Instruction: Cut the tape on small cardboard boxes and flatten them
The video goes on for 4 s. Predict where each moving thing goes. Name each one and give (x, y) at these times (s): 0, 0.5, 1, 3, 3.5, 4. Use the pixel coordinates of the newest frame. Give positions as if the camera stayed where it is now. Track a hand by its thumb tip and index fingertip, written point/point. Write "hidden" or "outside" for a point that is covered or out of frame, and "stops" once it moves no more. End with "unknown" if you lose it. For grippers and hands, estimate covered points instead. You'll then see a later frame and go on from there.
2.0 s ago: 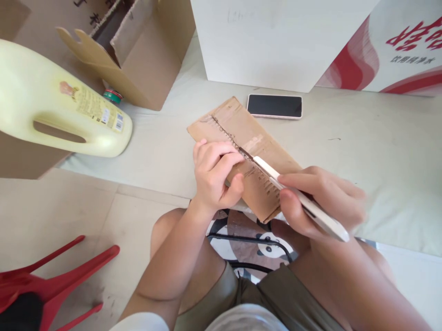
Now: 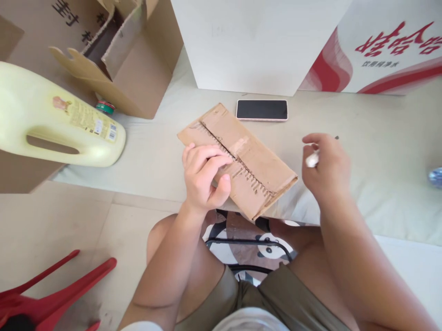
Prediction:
small taped cardboard box: (238, 162) (239, 162) (239, 161) (235, 144) (238, 138) (243, 138)
left hand: (229, 175)/(232, 166) (230, 176)/(234, 163) (228, 172)/(243, 155) (186, 139)/(198, 139) (180, 139)/(198, 147) (186, 140)/(197, 151)
right hand: (306, 150)/(299, 145) (285, 164)/(288, 155) (278, 165)/(280, 157) (265, 182)/(271, 144) (263, 178)/(282, 137) (261, 174)/(284, 136)

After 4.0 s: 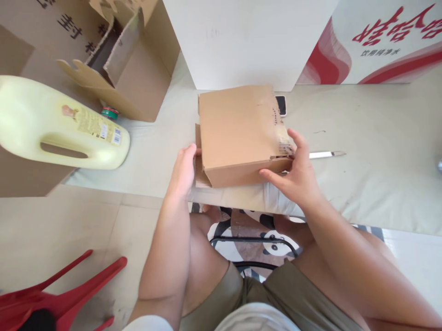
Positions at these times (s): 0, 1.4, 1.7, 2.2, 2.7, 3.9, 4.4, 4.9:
small taped cardboard box: (240, 135) (229, 142) (229, 155) (230, 153) (246, 175) (239, 124) (313, 99) outside
right hand: (260, 170)/(281, 131) (294, 155)/(294, 156) (291, 159)/(290, 156) (299, 144)/(290, 143) (291, 146)/(291, 137) (281, 155)/(290, 165) unknown

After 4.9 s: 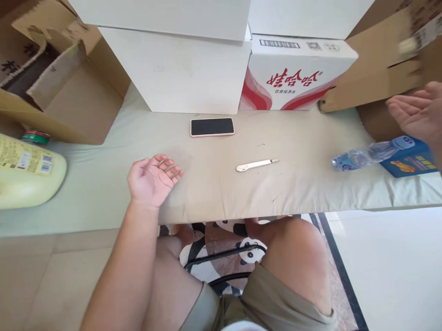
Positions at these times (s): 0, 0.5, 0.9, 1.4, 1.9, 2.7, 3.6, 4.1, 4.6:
small cardboard box with open flaps: (66, 97) (66, 97) (66, 97) (77, 105) (197, 168) (196, 183) (179, 154) (200, 175) (190, 194)
left hand: (150, 157)/(162, 159) (130, 159)/(142, 161) (93, 165)/(99, 167) (71, 174)/(74, 179) (72, 192)/(91, 160) (149, 175)/(127, 157) unknown
right hand: (420, 94)/(409, 96) (247, 143)/(245, 141) (131, 151)/(122, 139) (69, 130)/(65, 120) (217, 167)/(215, 157) (224, 183)/(221, 162) (215, 212)/(208, 174) (224, 189)/(217, 175) (219, 194)/(205, 184)

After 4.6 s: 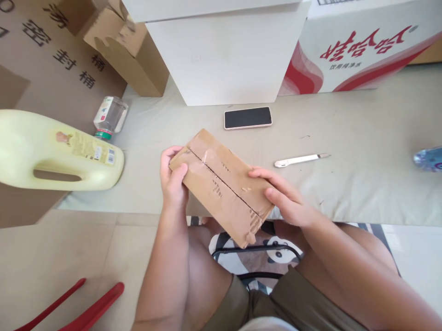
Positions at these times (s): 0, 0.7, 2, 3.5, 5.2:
white utility knife: (300, 160) (300, 160) (281, 167) (265, 172) (281, 179)
small cardboard box with open flaps: (224, 187) (226, 186) (206, 199) (206, 195) (195, 205)
left hand: (189, 163)/(180, 153) (185, 163)/(179, 156) (186, 161)/(188, 157) (185, 162)/(186, 157) (181, 157)/(173, 166)
right hand: (263, 190)/(246, 178) (272, 182)/(254, 171) (224, 196)/(231, 188) (223, 186)/(227, 192) (236, 190)/(242, 195)

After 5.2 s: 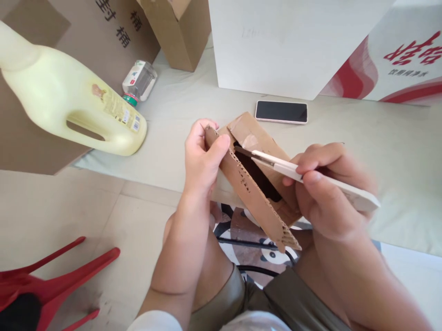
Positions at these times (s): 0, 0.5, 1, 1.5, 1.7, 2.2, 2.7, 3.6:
white utility knife: (309, 178) (368, 156) (320, 168) (321, 172) (321, 173) (318, 178) (315, 181) (328, 173)
small cardboard box with open flaps: (254, 179) (245, 181) (233, 111) (207, 97) (205, 102) (205, 102) (269, 90) (263, 127)
left hand: (232, 129)/(211, 140) (201, 130)/(191, 136) (166, 117)/(185, 125) (171, 118)/(183, 123) (179, 122)/(183, 125) (175, 116)/(183, 113) (208, 123)/(227, 120) (223, 136)/(215, 125)
right hand: (303, 172)/(297, 181) (308, 164)/(308, 159) (315, 162)/(306, 159) (318, 163)/(306, 162) (316, 163)/(305, 162) (313, 171)/(302, 165) (298, 173)/(299, 150) (309, 166)/(307, 167)

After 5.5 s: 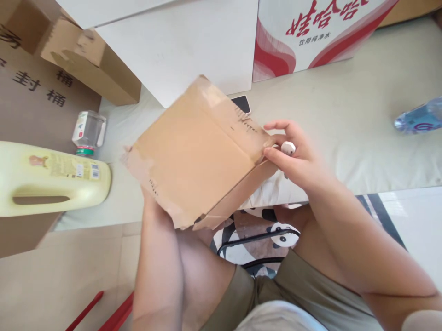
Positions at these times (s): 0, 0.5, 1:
white utility knife: (287, 150) (279, 152) (294, 139)
small cardboard box with open flaps: (199, 154) (217, 179) (229, 168)
left hand: (134, 145)/(163, 150) (166, 158)/(178, 158) (181, 166)/(196, 164)
right hand: (263, 151)/(260, 131) (258, 158)/(256, 156) (267, 139)/(268, 128)

